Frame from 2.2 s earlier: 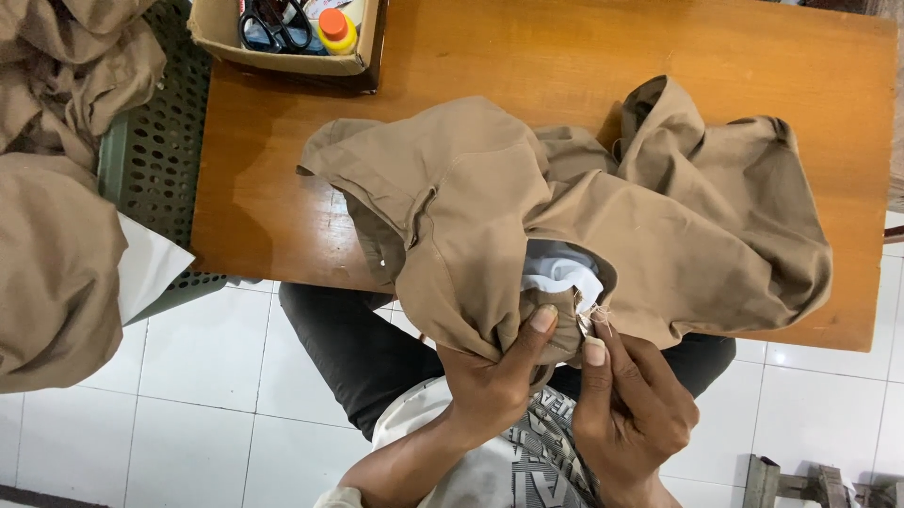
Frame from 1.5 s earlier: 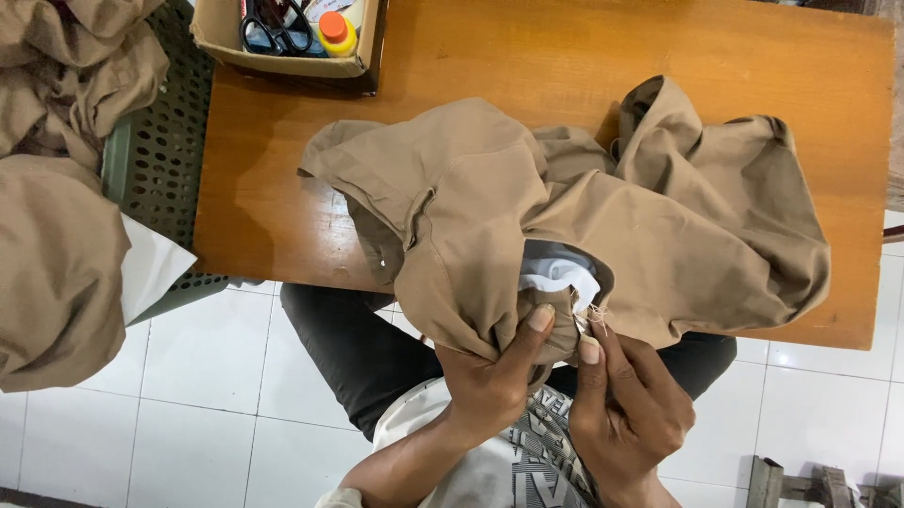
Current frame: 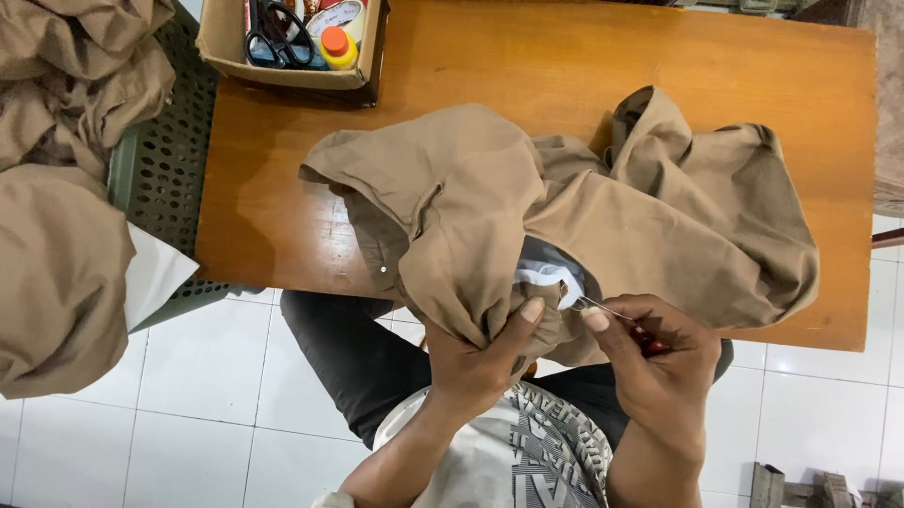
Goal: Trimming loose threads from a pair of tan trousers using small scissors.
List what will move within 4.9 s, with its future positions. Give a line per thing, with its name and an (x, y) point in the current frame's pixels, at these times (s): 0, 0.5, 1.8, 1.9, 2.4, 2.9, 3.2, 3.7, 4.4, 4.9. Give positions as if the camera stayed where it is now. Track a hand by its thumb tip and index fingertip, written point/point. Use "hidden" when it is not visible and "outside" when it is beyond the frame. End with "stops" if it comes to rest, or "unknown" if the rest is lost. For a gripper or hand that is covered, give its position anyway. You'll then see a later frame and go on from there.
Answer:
small red thread snips: (650, 341) (610, 411) (642, 348) (643, 350) (663, 362) (690, 386) (612, 361) (602, 337) stops
left hand: (538, 303)/(528, 275) (525, 281)/(486, 253) (567, 311)/(510, 327) (568, 310)/(513, 334) (570, 308)/(509, 337) (569, 309)/(529, 335) (567, 316)/(551, 348) (571, 325)/(565, 341) (575, 324)/(556, 359) (574, 326)/(563, 353)
right hand: (593, 311)/(596, 314) (569, 430)/(570, 418) (604, 301)/(604, 318) (608, 301)/(609, 320) (631, 311)/(632, 331) (673, 329)/(660, 348) (612, 369)/(615, 333) (607, 345)/(620, 326) (600, 341)/(616, 326) (601, 342)/(612, 327)

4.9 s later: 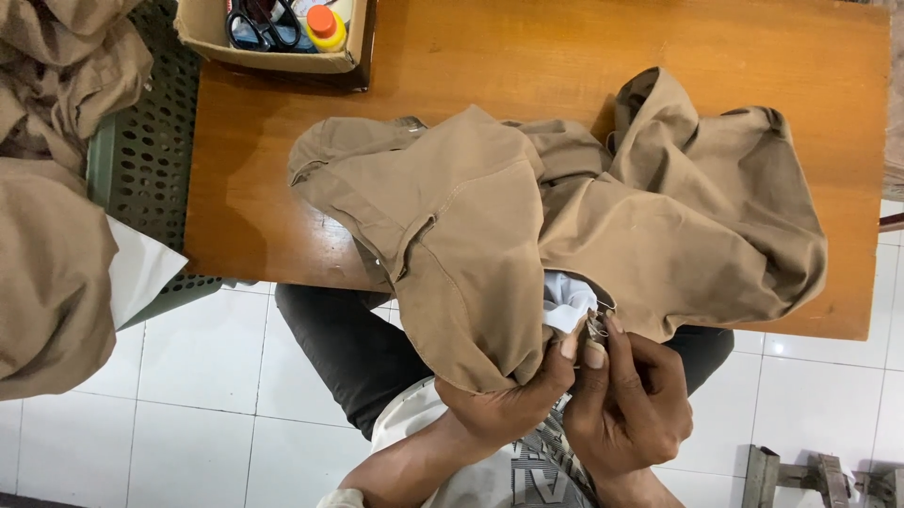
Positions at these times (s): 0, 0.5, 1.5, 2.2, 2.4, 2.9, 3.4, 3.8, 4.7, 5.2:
small red thread snips: (596, 332) (597, 332) (612, 360) (644, 384) (653, 391) (565, 398) (600, 404) (606, 369) (642, 382) (664, 384)
left hand: (574, 324)/(562, 352) (575, 326)/(554, 368) (564, 335)/(546, 370) (568, 326)/(551, 358) (556, 327)/(540, 334) (536, 279)/(508, 309) (541, 290)/(515, 329) (549, 329)/(550, 317) (569, 325)/(559, 343) (556, 313)/(514, 347)
right hand: (602, 339)/(614, 324) (606, 339)/(613, 327) (582, 330)/(607, 320) (612, 339)/(626, 347) (616, 343)/(631, 353) (548, 417)/(545, 380) (547, 404)/(576, 395) (581, 311)/(597, 304) (624, 325)/(623, 339) (637, 324)/(631, 331)

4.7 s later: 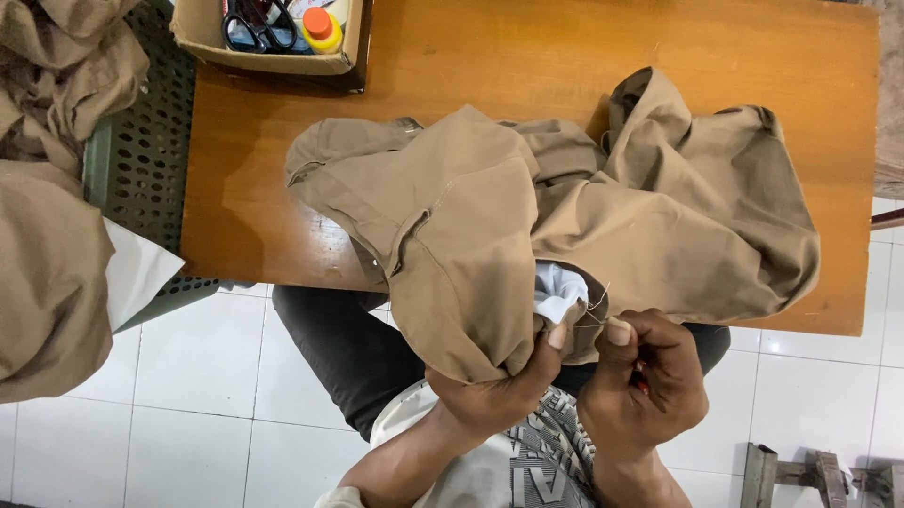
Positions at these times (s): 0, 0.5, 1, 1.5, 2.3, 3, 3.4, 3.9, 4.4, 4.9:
small red thread snips: (638, 378) (660, 380) (600, 348) (589, 339) (586, 340) (622, 366) (619, 343) (575, 444) (622, 356) (621, 347)
left hand: (565, 322)/(555, 340) (552, 310)/(511, 344) (555, 314)/(545, 326) (553, 322)/(543, 331) (556, 321)/(549, 337) (543, 320)/(515, 341) (514, 321)/(508, 306) (521, 301)/(488, 324) (543, 323)/(488, 357) (551, 325)/(519, 330)
right hand: (620, 322)/(619, 336) (632, 321)/(627, 328) (611, 360)/(616, 318) (600, 347)/(602, 323) (598, 344)/(596, 331) (562, 342)/(594, 308) (547, 333)/(555, 322) (543, 451)/(534, 435) (561, 310)/(581, 293) (580, 302)/(584, 306)

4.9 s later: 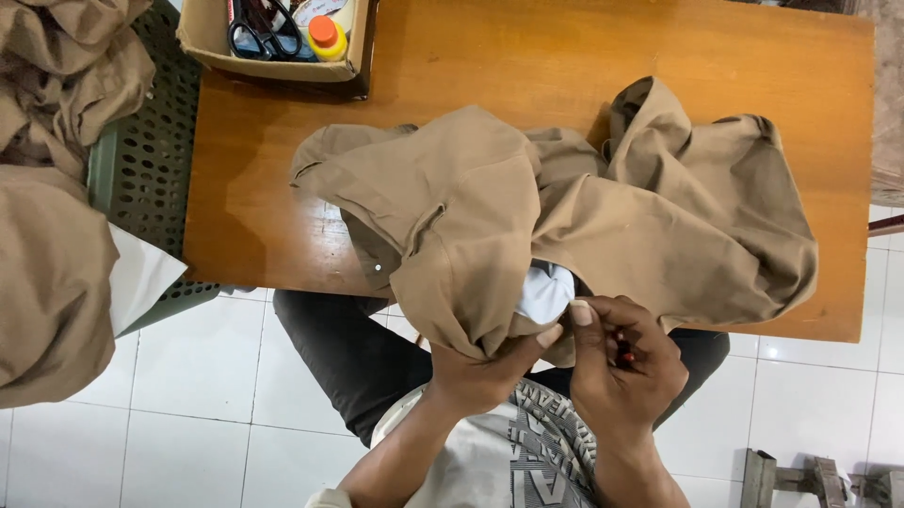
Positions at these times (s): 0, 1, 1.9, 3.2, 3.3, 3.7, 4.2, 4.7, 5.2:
small red thread snips: (623, 353) (639, 350) (623, 373) (588, 343) (587, 343) (585, 344) (612, 366) (624, 375) (595, 345)
left hand: (553, 331)/(522, 336) (552, 321)/(471, 272) (568, 329)/(521, 356) (564, 339)/(526, 356) (565, 342)/(526, 355) (567, 341)/(529, 353) (564, 337)/(519, 291) (570, 342)/(537, 357) (509, 313)/(478, 279)
right hand: (582, 308)/(586, 312) (607, 313)/(608, 316) (585, 325)/(592, 329) (598, 348)/(603, 327) (600, 345)/(603, 325) (599, 346)/(598, 329) (605, 382)/(621, 337) (568, 328)/(593, 324) (566, 323)/(571, 301)

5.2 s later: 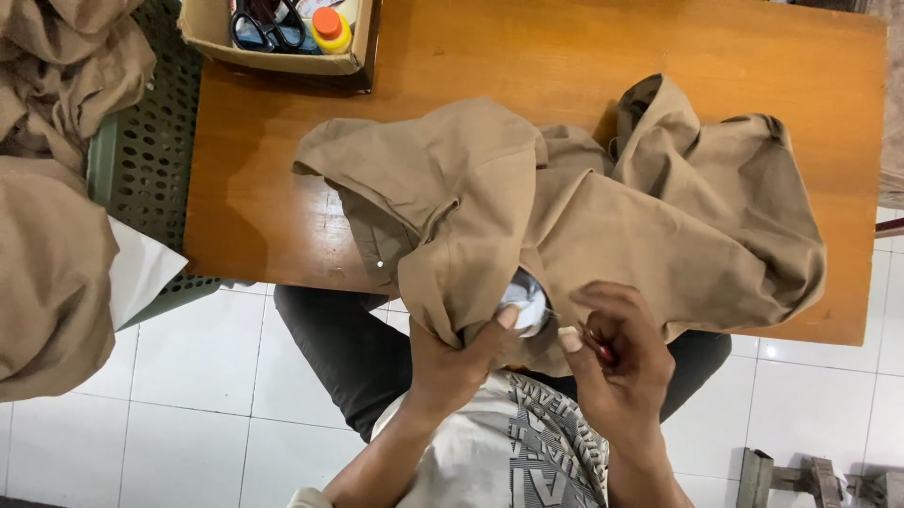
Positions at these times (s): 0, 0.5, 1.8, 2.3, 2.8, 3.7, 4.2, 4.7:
small red thread snips: (600, 347) (587, 296) (664, 271) stops
left hand: (513, 313)/(481, 279) (470, 312)/(454, 304) (510, 273)/(488, 297) (576, 307)/(552, 310) (482, 216)/(471, 270) (478, 153)/(473, 210) (464, 160)/(449, 214) (378, 165)/(377, 174)
right hand: (571, 325)/(576, 302) (535, 274)/(540, 262) (496, 270)/(452, 254) (464, 256)/(424, 235) (501, 212)/(480, 199) (525, 234)/(504, 216) (509, 295)/(473, 262) (546, 318)/(507, 283)

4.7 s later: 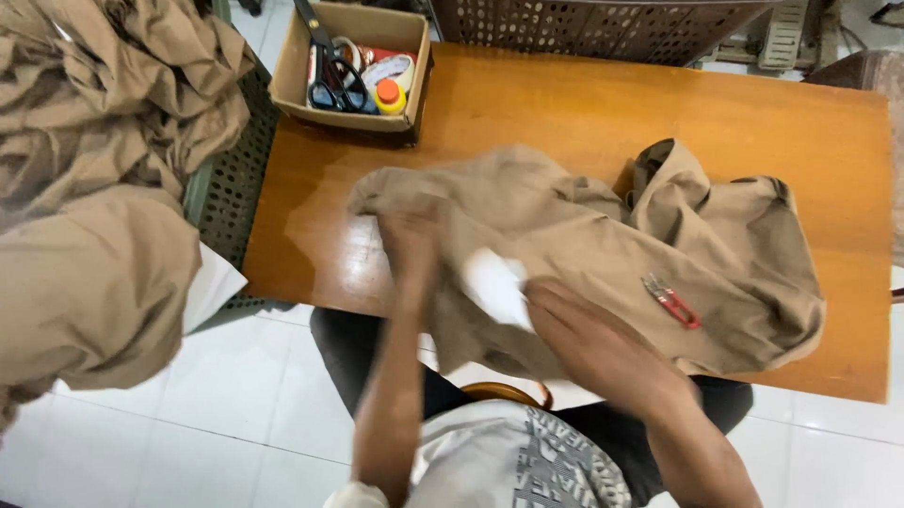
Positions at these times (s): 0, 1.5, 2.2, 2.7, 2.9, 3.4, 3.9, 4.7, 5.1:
left hand: (418, 207)/(416, 214) (511, 263)/(517, 280) (487, 247)/(499, 276) (562, 322)/(544, 301) (548, 309)/(543, 300) (531, 296)/(532, 297) (539, 334)/(539, 337) (530, 316)/(534, 313) (513, 321)/(514, 325)
right hand: (566, 347)/(532, 312) (567, 275)/(575, 260) (570, 291)/(556, 278) (586, 269)/(576, 256) (597, 261)/(590, 241) (577, 280)/(592, 239) (584, 259)/(582, 244) (580, 268)/(575, 259) (588, 285)/(595, 275)

